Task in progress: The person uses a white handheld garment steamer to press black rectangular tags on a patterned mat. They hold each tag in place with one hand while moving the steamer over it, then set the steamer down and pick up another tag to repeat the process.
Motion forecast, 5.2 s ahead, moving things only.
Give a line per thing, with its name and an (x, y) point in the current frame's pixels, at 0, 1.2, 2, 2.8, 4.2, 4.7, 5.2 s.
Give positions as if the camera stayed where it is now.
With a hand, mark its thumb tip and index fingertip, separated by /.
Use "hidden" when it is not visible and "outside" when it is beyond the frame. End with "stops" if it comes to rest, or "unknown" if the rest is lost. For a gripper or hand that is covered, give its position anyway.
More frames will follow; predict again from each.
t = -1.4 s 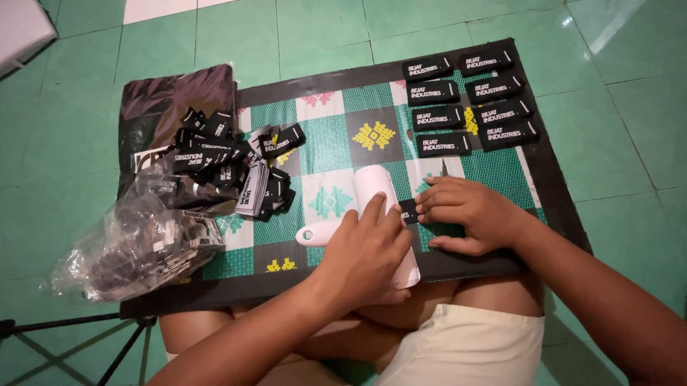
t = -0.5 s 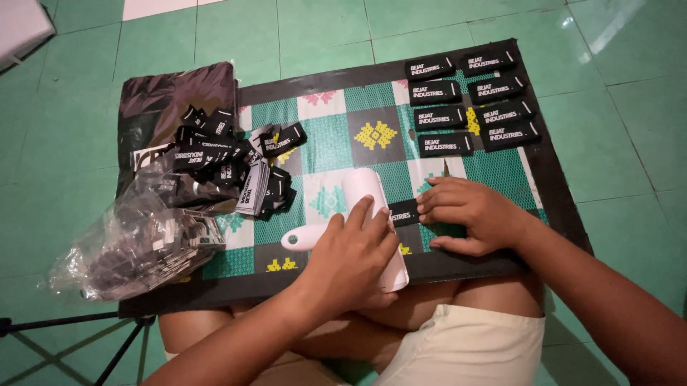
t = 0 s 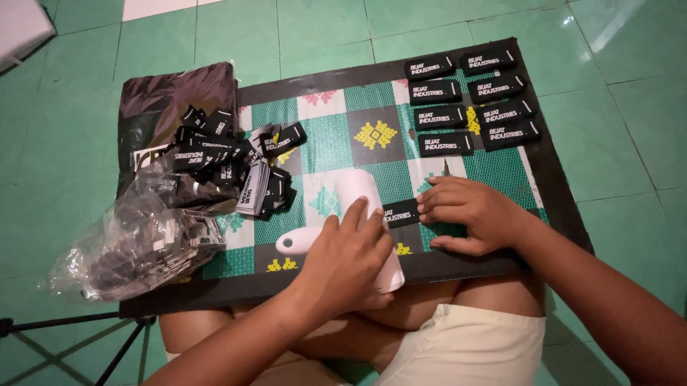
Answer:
white handheld garment steamer: (361, 233) (380, 208) (361, 212) (347, 216) (360, 211) (332, 220) (312, 239)
left hand: (387, 293)/(387, 234) (407, 270)/(406, 219) (383, 272)/(388, 222) (375, 279)/(372, 221) (381, 273)/(385, 221) (356, 282)/(357, 227) (346, 297)/(325, 239)

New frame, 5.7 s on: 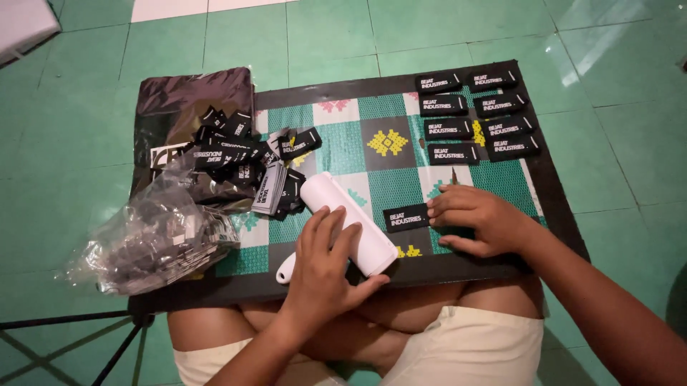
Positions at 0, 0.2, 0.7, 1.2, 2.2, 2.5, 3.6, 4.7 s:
white handheld garment steamer: (340, 229) (341, 231) (341, 231) (342, 228) (509, 210) (508, 212) (517, 211) (517, 211)
black tag with white lettering: (409, 218) (409, 218) (409, 218) (409, 218) (409, 218) (409, 218) (406, 217) (347, 187)
left hand: (387, 276)/(356, 229) (384, 280)/(351, 227) (345, 270)/(325, 224) (323, 256)/(318, 225) (386, 240)/(379, 214) (387, 237)/(380, 214) (387, 231)/(384, 222) (334, 205)/(335, 175)
right hand: (441, 242)/(433, 227) (438, 241)/(432, 227) (444, 229)/(437, 213) (374, 268)/(378, 220) (522, 246)/(549, 200) (511, 244)/(543, 202) (422, 229)/(425, 206) (356, 181)/(360, 179)

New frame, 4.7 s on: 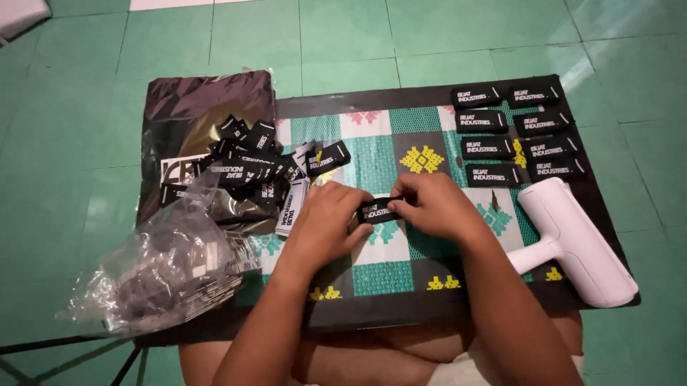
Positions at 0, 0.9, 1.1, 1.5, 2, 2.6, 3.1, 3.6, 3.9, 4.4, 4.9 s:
left hand: (368, 229)/(371, 197) (368, 224)/(365, 214) (367, 220)/(365, 215) (364, 222)/(367, 213) (367, 220)/(367, 215) (361, 219)/(362, 208) (418, 264)/(375, 203) (423, 266)/(374, 198) (419, 260)/(373, 198) (406, 256)/(367, 196) (393, 249)/(367, 196)
right hand: (393, 204)/(395, 201) (402, 223)/(405, 211) (405, 221)/(408, 215) (405, 217)/(409, 213) (403, 218)/(402, 201) (413, 216)/(410, 199) (414, 219)/(412, 199) (415, 218)/(412, 199) (414, 219)/(413, 200) (398, 230)/(395, 186) (394, 252)/(410, 196)

